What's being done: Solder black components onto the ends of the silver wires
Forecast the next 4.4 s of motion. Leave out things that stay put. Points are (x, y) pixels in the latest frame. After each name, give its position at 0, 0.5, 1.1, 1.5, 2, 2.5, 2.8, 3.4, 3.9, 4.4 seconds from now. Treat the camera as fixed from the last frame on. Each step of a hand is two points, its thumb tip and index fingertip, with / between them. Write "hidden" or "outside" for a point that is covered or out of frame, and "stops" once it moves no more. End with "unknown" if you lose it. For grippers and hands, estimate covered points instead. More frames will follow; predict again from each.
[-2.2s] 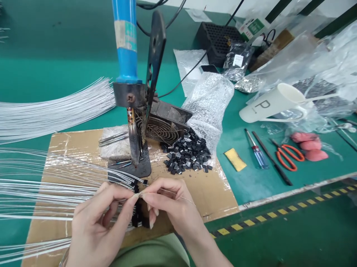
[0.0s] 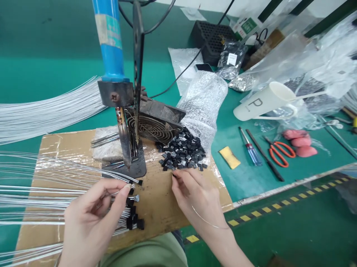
thin solder wire: (200, 216) (187, 196) (172, 202) (171, 206) (168, 199) (168, 206) (169, 201) stops
small bunch of silver wires: (110, 195) (110, 196) (112, 195) (111, 196) (110, 192) (108, 184) (107, 182) stops
small black component: (172, 173) (152, 184) (137, 186) (136, 186) (132, 181) (130, 174) (129, 172) stops
left hand: (123, 191)/(121, 193) (125, 190)/(123, 192) (129, 193)/(127, 197) (131, 191)/(130, 197) (128, 183)/(128, 190) (126, 177)/(126, 183) (130, 170)/(124, 173) (124, 174)/(124, 178) stops
right hand: (177, 176)/(171, 175) (154, 179)/(151, 178) (139, 186)/(134, 186) (143, 186)/(135, 186) (159, 184)/(161, 200) (145, 188)/(149, 198) (144, 185)/(149, 196) stops

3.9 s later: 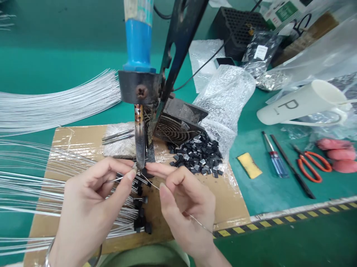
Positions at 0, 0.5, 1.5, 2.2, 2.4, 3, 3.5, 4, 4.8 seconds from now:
right hand: (156, 186)/(163, 201) (155, 186)/(162, 200) (153, 189)/(161, 199) (153, 188)/(160, 199) (152, 188)/(161, 198) (152, 188)/(159, 200) (152, 188)/(158, 200) stops

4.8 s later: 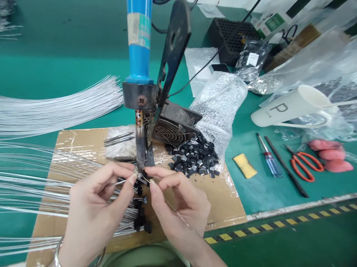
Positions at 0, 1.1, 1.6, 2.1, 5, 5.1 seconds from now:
thin solder wire: (177, 212) (176, 211) (176, 211) (223, 199) (174, 213) (174, 214)
small bunch of silver wires: (117, 183) (117, 183) (116, 183) (107, 188) hidden hidden
small black component: (139, 176) (139, 176) (139, 176) (131, 181) hidden hidden
left hand: (133, 177)/(135, 182) (132, 179)/(134, 183) (134, 177)/(135, 182) (124, 182)/(125, 185) unknown
right hand: (151, 187)/(154, 199) (150, 186)/(154, 197) (149, 187)/(152, 197) (206, 168)/(200, 174) (144, 208)/(150, 220) (144, 207)/(150, 219)

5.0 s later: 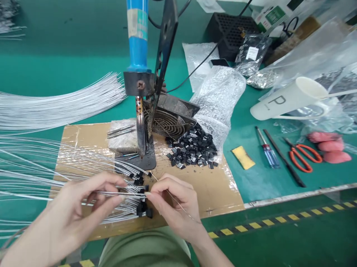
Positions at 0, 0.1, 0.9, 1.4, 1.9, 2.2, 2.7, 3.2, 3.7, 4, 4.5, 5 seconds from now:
thin solder wire: (173, 198) (173, 199) (176, 190) (172, 195) (172, 193) (172, 193) (172, 190) (174, 186) (173, 188) stops
small bunch of silver wires: (112, 194) (114, 194) (118, 188) (118, 188) (119, 189) (119, 189) (120, 188) (120, 189) (120, 185) stops
right hand: (145, 194)/(151, 204) (145, 194)/(151, 204) (164, 178)/(150, 186) (146, 186)/(143, 192) (148, 182)/(140, 185) (146, 184)/(141, 186) (147, 183)/(143, 186) (147, 182)/(146, 187) (150, 177)/(144, 182) stops

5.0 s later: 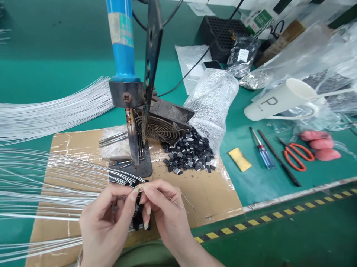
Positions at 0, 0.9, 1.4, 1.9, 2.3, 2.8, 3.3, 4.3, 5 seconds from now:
right hand: (145, 188)/(140, 195) (147, 186)/(142, 196) (146, 186)/(143, 196) (146, 186)/(142, 199) (150, 185)/(141, 186) (141, 192)/(138, 192) (142, 192)/(139, 194) (146, 191)/(142, 195) (145, 189)/(142, 196)

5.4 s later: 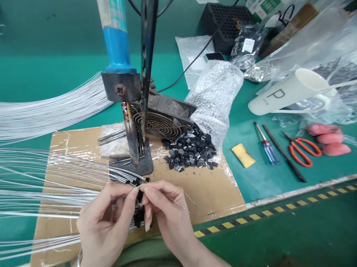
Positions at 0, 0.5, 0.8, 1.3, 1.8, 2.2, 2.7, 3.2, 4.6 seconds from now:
thin solder wire: (171, 200) (212, 195) (210, 203) (214, 201) (197, 197) (185, 194) (183, 196) (179, 195) (175, 197)
small bunch of silver wires: (117, 197) (114, 193) (114, 193) (114, 193) (114, 191) (115, 192) stops
small black component: hidden (179, 169) (179, 168) (183, 171) (161, 175) (148, 179) (142, 180) (141, 181) (138, 179)
left hand: (133, 192)/(134, 195) (129, 185)/(129, 185) (130, 185)/(129, 185) (130, 186)/(130, 187) (129, 183)/(129, 185) (128, 184)/(129, 186) (131, 185)/(135, 190) (134, 186)/(137, 190) (133, 183)/(136, 188)
right hand: (146, 189)/(141, 192) (185, 173)/(182, 172) (185, 171)/(184, 169) (186, 173)/(185, 173) (163, 177)/(160, 177) (149, 176)/(147, 175) (146, 177)/(143, 177) (142, 180)/(139, 180) (168, 181)/(157, 167)

